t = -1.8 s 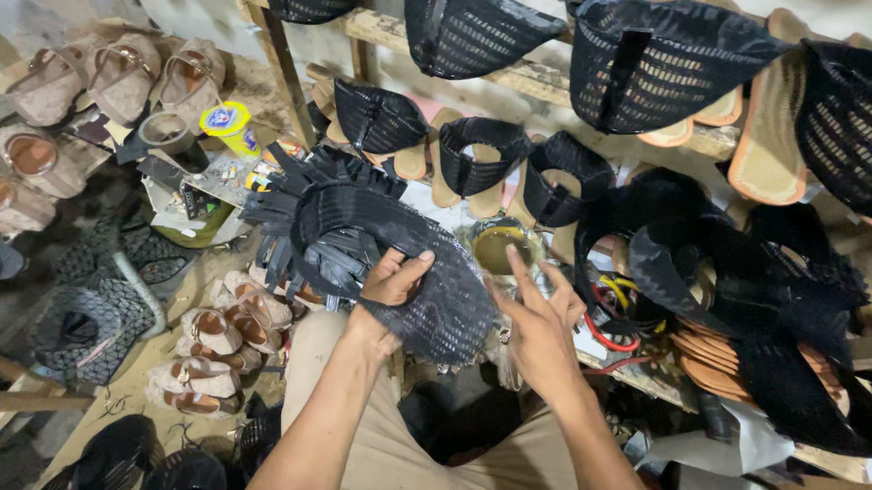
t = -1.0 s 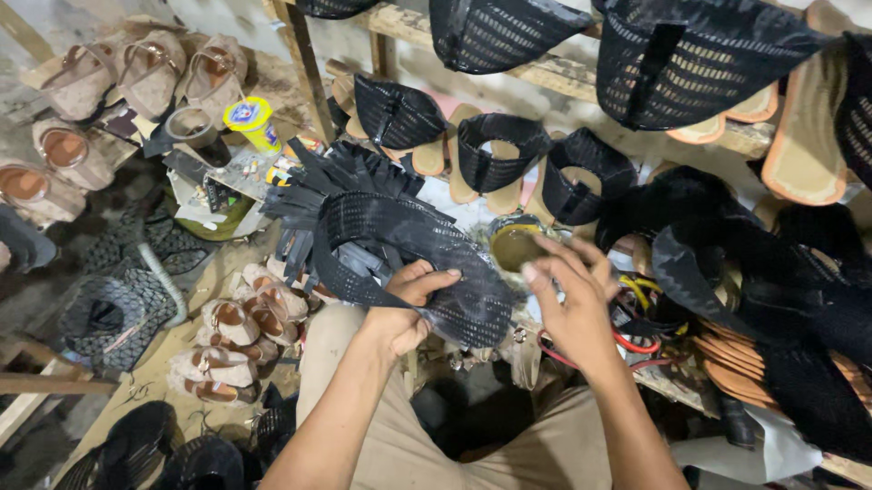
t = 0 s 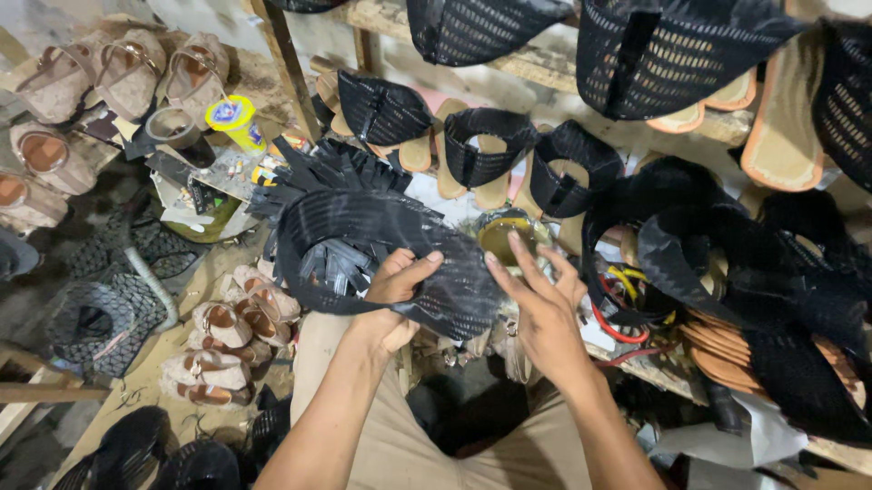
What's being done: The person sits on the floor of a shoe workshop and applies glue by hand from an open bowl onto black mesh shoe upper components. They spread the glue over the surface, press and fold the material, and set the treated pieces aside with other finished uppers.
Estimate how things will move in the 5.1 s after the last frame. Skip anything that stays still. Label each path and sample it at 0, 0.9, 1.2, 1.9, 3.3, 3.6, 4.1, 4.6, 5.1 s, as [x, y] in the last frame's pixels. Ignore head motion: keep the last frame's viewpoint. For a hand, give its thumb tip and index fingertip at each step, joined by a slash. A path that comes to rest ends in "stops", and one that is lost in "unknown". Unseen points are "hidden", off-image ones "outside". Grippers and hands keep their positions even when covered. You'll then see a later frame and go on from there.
black mesh shoe upper: [392, 245] [394, 264] [398, 260] [396, 255] [414, 263] [419, 263] [415, 269] [415, 263] [435, 270]
left hand: [435, 255]/[437, 254] [445, 273]/[456, 264] [449, 277]/[464, 267] [446, 264]/[460, 256] [444, 269]/[447, 257] [449, 267]/[454, 248] [444, 266]/[445, 240] [448, 263]/[452, 248] [452, 255]/[451, 250]
right hand: [530, 304]/[488, 266] [511, 257]/[521, 253] [522, 293]/[494, 255] [531, 307]/[497, 261] [519, 303]/[482, 261] [520, 309]/[487, 258] [503, 263]/[518, 251] [506, 303]/[478, 255] [477, 296]/[509, 236]

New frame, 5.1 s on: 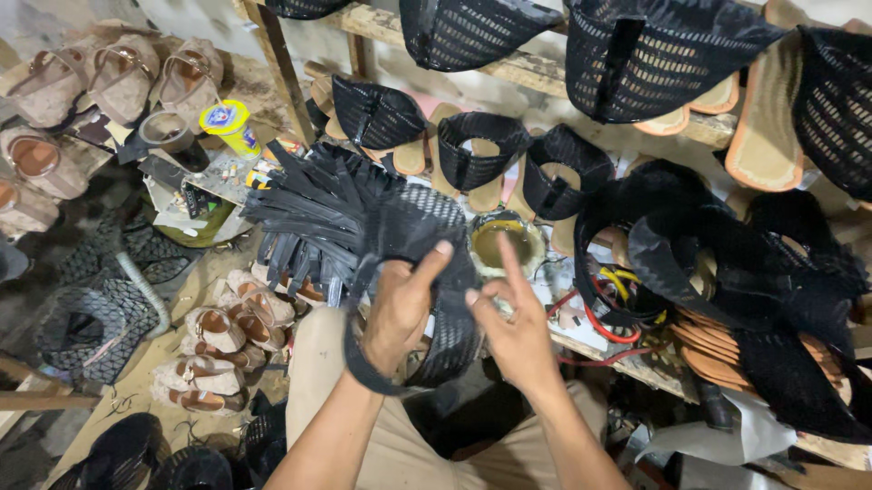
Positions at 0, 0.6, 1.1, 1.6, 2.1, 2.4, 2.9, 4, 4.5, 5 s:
black mesh shoe upper: [429, 272] [427, 265] [431, 264] [431, 257] [422, 254] [416, 279] [430, 268] [407, 240] [404, 238] [416, 234]
left hand: [446, 257]/[445, 252] [445, 277]/[434, 271] [451, 276]/[426, 279] [449, 268]/[423, 273] [435, 257]/[435, 261] [437, 271]/[429, 282] [452, 280]/[448, 281] [447, 264]/[450, 251] [445, 259]/[446, 247] [446, 259]/[452, 253]
right hand: [471, 298]/[502, 238] [504, 267]/[504, 256] [512, 305]/[476, 266] [515, 319]/[476, 271] [514, 318]/[475, 280] [504, 287]/[516, 263] [516, 314]/[473, 269] [512, 315]/[475, 269] [512, 314]/[475, 288] [513, 319]/[474, 274]

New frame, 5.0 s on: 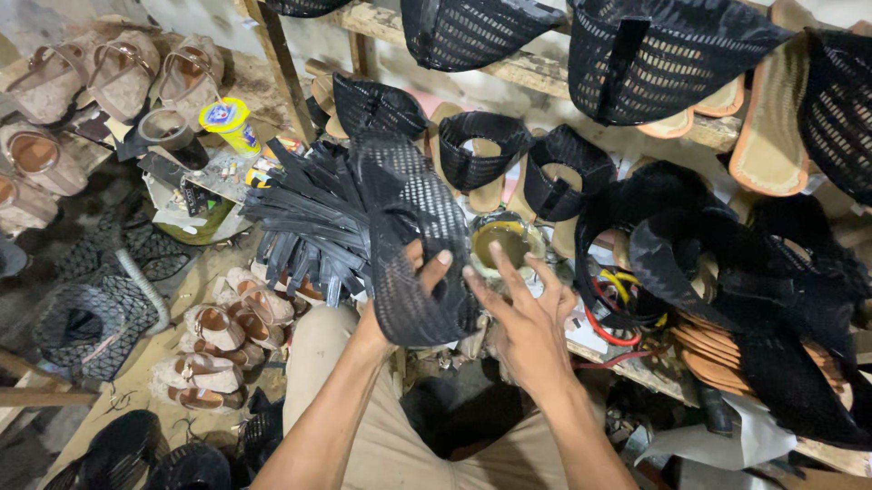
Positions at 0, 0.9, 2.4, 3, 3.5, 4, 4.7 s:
black mesh shoe upper: [416, 234] [423, 250] [406, 252] [390, 246] [408, 241] [396, 219] [427, 250]
left hand: [446, 260]/[452, 253] [452, 265]/[458, 257] [432, 265]/[432, 255] [370, 255]/[382, 251] [406, 260]/[419, 276] [440, 275]/[426, 306] [430, 261]/[439, 273]
right hand: [513, 320]/[474, 275] [508, 319]/[471, 276] [443, 341]/[555, 271] [467, 316]/[542, 250] [523, 293]/[532, 250] [553, 289]/[584, 242] [551, 392]/[597, 295]

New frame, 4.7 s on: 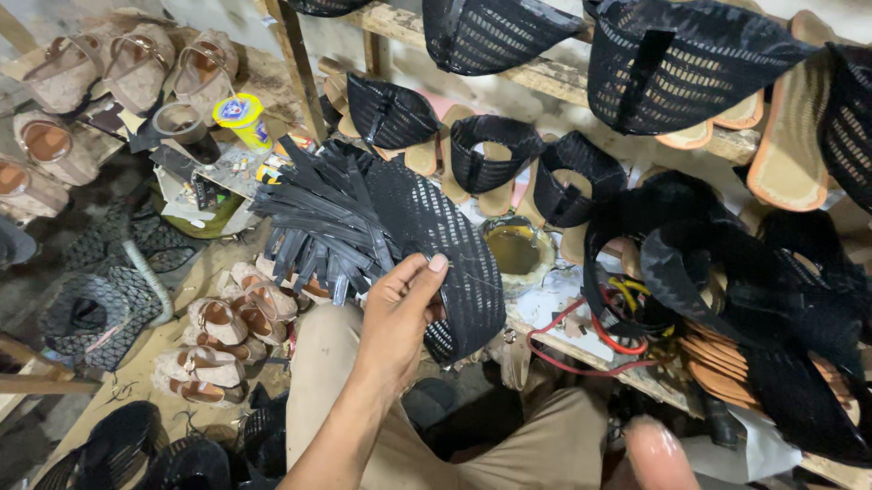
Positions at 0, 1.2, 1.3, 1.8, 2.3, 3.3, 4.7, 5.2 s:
left hand: [439, 263]/[447, 276] [457, 279]/[451, 277] [457, 282]/[454, 278] [459, 284]/[457, 277] [444, 276]/[446, 275] [462, 288]/[469, 292] [458, 289]/[463, 296] [445, 279]/[437, 277]
right hand: [559, 399]/[608, 303] [510, 339]/[567, 279] [512, 334]/[559, 278] [497, 336]/[539, 285] [519, 340]/[570, 298] [492, 334]/[548, 287] [512, 340]/[561, 301] [546, 355]/[617, 323]

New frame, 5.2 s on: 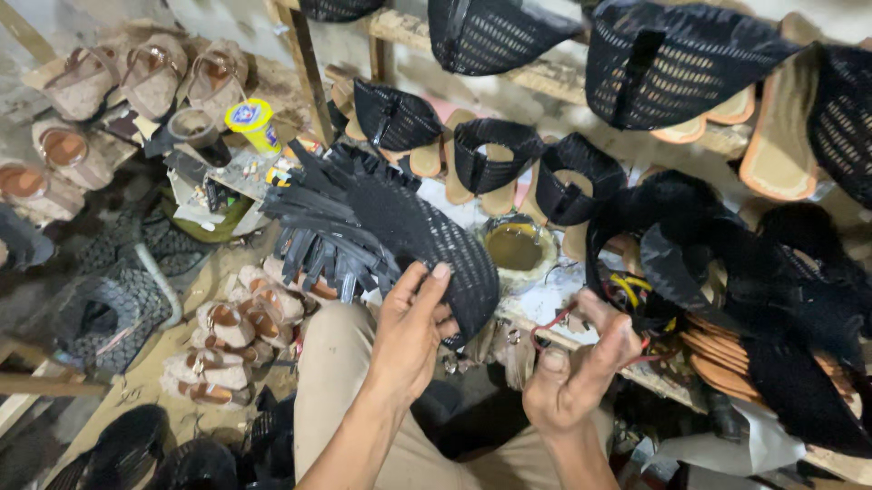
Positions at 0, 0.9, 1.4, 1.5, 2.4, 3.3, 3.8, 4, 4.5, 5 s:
black mesh shoe upper: [429, 245] [423, 226] [407, 230] [336, 227] outside outside outside hidden hidden hidden
black mesh shoe upper: [718, 276] [718, 276] [718, 276] [718, 276] [718, 276] [718, 276] [718, 276] [718, 276] [768, 269] [609, 432]
left hand: [450, 274]/[442, 273] [448, 277]/[447, 274] [338, 247]/[364, 238] [264, 241]/[295, 234] outside outside [333, 338]/[335, 328] [576, 294]/[585, 265] [723, 264]/[723, 223] [586, 322]/[616, 290]
right hand: [550, 347]/[618, 312] [546, 326]/[607, 292] [567, 332]/[644, 272] [562, 412]/[624, 304] [537, 311]/[537, 310] [527, 333]/[542, 294] [543, 347]/[577, 299] [608, 368]/[660, 336] [767, 444]/outside [706, 372]/outside

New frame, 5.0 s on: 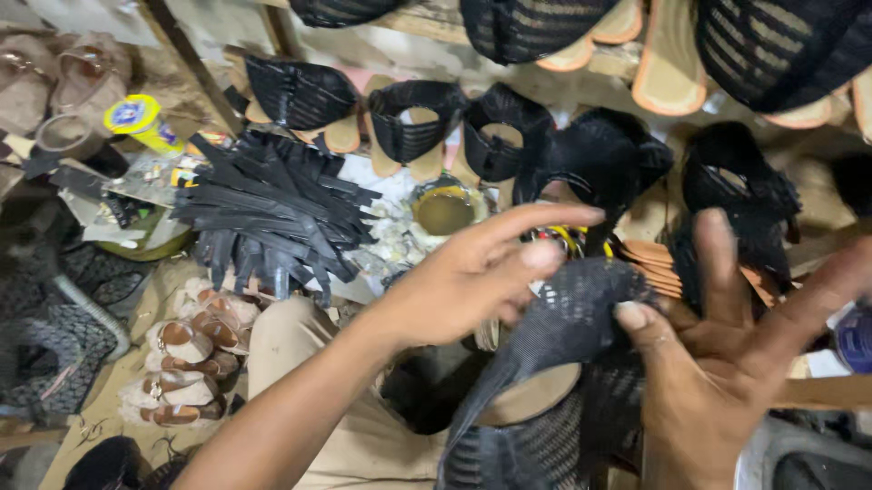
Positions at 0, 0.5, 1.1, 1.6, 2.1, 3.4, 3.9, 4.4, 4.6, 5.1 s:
black mesh shoe upper: [552, 381] [440, 366] [416, 370] [431, 347] [430, 329] [394, 293] [365, 291] [390, 275] [326, 245] [380, 280]
left hand: [514, 278]/[543, 240] [7, 217]/outside [99, 324]/outside [396, 384]/[419, 353] [395, 390]/[415, 374] [406, 248]/[407, 227] [409, 250]/[407, 219] [410, 260]/[403, 229] [395, 255]/[377, 223] [400, 267]/[394, 229]
right hand: [632, 306]/[850, 262] [484, 319]/[545, 244] [467, 306]/[533, 226] [459, 274]/[517, 181] [474, 249]/[534, 177] [456, 279]/[434, 246] [483, 290]/[430, 259] [479, 297]/[431, 264] [464, 270]/[445, 239] [456, 242]/[455, 225]

